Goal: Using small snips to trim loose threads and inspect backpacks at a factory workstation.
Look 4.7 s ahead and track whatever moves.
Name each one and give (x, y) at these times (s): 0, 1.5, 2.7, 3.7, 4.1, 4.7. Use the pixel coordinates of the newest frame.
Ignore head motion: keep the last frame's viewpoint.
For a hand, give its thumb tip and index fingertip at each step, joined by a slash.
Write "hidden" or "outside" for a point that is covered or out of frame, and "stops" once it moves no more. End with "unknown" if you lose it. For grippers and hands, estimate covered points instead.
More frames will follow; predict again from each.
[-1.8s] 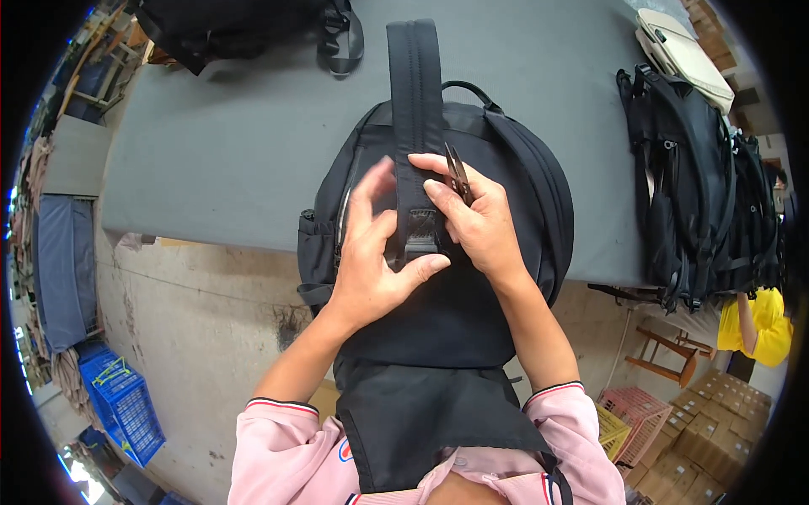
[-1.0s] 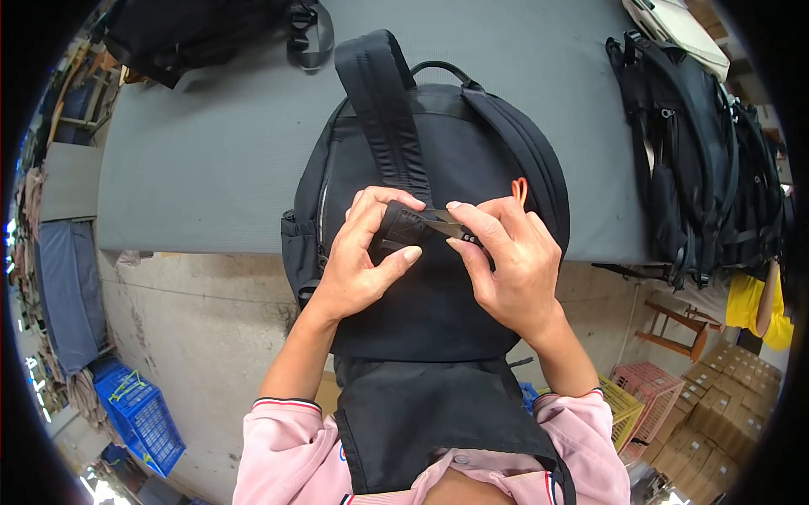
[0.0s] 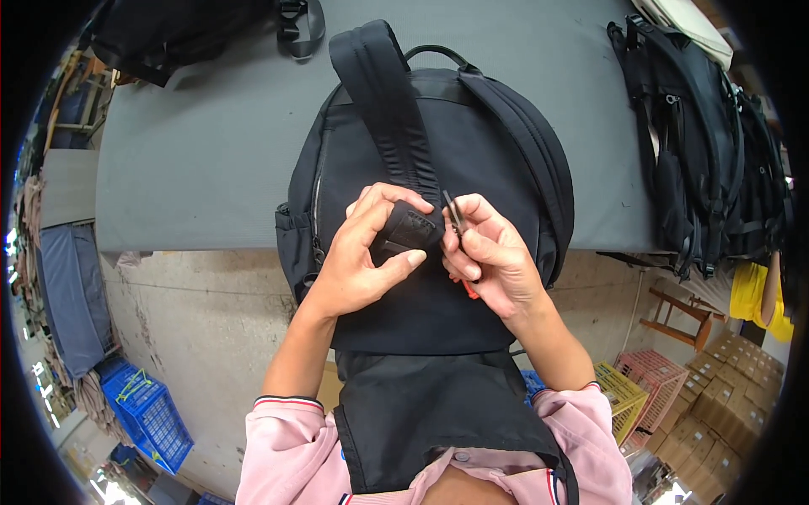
black backpack: (427, 208) (435, 207) (436, 198) (474, 187) (477, 177) (469, 214)
thread snips with orange cord: (455, 221) (459, 236) (489, 236) (464, 211) (454, 181) (507, 214)
left hand: (416, 260)/(418, 219) (425, 268)/(425, 232) (444, 261)/(426, 233) (453, 288)/(431, 255) (469, 260)/(473, 248) (445, 255)/(450, 211)
right hand: (469, 238)/(455, 212) (453, 248)/(459, 222) (476, 243)/(486, 224) (428, 205)/(425, 178) (438, 187)/(415, 183) (472, 202)/(477, 210)

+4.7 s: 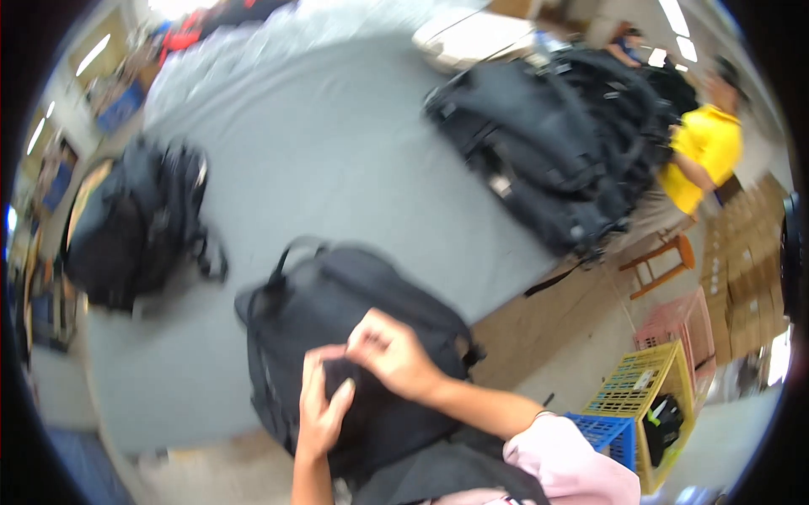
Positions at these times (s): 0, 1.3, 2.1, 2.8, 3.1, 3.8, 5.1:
black backpack: (354, 353) (335, 357) (330, 374) (335, 373) (333, 374) (334, 365) (334, 364)
thread snips with orange cord: (377, 341) (372, 365) (379, 402) (344, 380) (345, 375) (376, 385) (387, 390)
left hand: (353, 385)/(345, 357) (356, 390)/(354, 368) (288, 329)/(289, 313) (324, 419)/(306, 404) (329, 422)/(331, 412) (335, 391)/(339, 377) (361, 395)/(357, 374)
right hand: (348, 346)/(357, 348) (378, 368)/(366, 356) (365, 404)/(346, 399) (336, 389)/(316, 374) (335, 384)/(319, 375) (378, 392)/(372, 374) (368, 370)/(371, 379)

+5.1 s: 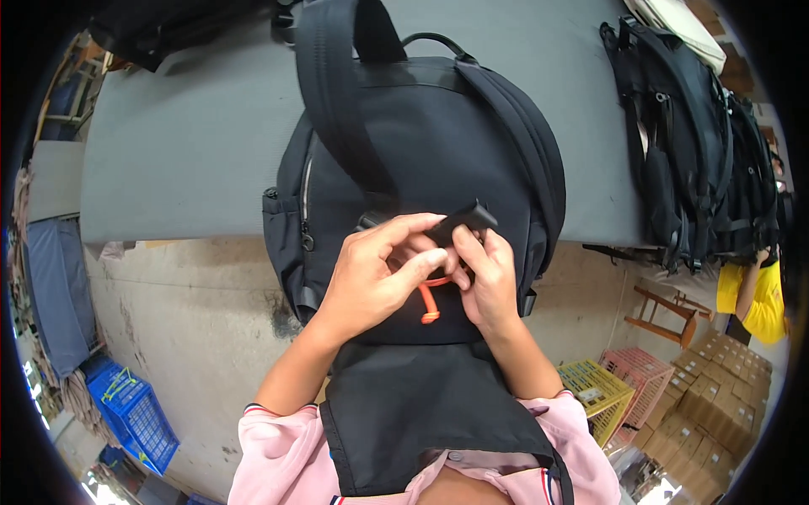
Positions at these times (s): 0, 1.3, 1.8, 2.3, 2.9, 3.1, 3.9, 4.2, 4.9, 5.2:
black backpack: (417, 196) (425, 195) (425, 195) (415, 200) (403, 197) (406, 196) (399, 207) (443, 195) (471, 87) (479, 81)
thread snips with orange cord: (465, 263) (474, 244) (472, 247) (499, 254) (381, 244) (399, 225) (419, 270) (373, 340) (399, 212) (409, 189)
left hand: (433, 254)/(441, 224) (428, 221)/(435, 222) (432, 222)/(437, 222) (422, 110)/(417, 116) (365, 84)/(382, 87) (349, 135)/(355, 130) (296, 272)/(291, 264) (337, 255)/(327, 247) (358, 177)/(374, 185) (380, 186)/(386, 158)
right hand: (456, 226)/(450, 238) (466, 250)/(474, 226) (465, 255)/(476, 230) (469, 250)/(484, 223) (391, 247)/(363, 215) (389, 230)/(380, 204) (390, 258)/(382, 247) (381, 330)/(356, 311) (395, 213)/(435, 205) (420, 191)/(440, 188)

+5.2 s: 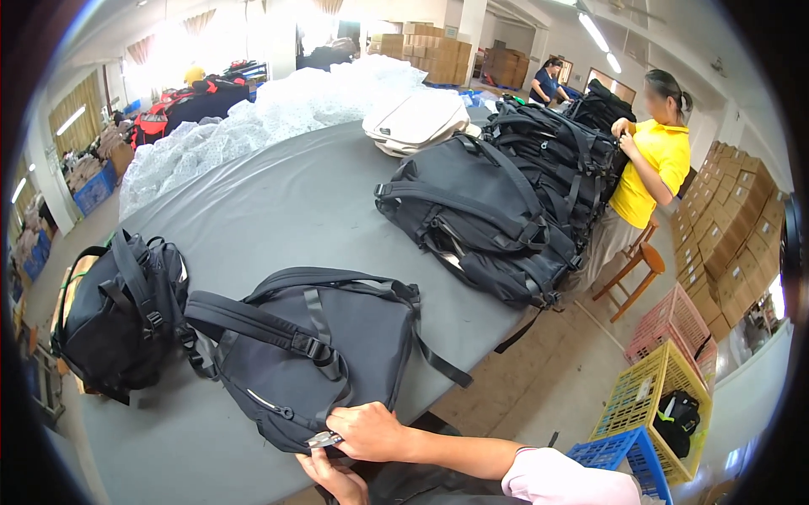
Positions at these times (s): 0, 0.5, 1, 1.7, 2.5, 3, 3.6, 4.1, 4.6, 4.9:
black backpack: (316, 356) (315, 362) (319, 365) (320, 362) (324, 371) (333, 369) (331, 380) stops
thread snips with orange cord: (325, 439) (341, 440) (336, 449) (348, 433) (415, 403) (420, 425) (441, 420) (408, 417) (411, 413) (403, 423)
left hand: (310, 446)/(305, 429) (327, 454)/(309, 442) (326, 458)/(312, 441) (337, 444)/(333, 432) (362, 420)/(358, 388) (383, 425)/(374, 408) (388, 436)/(366, 431) stops
right hand: (332, 436)/(340, 428) (328, 444)/(351, 437) (332, 452)/(348, 445) (335, 440)/(361, 434) (384, 406)/(387, 400) (414, 422)/(398, 409) (418, 431)/(409, 412) (419, 421)/(399, 411) (417, 415)/(404, 405) (418, 420)/(400, 414)

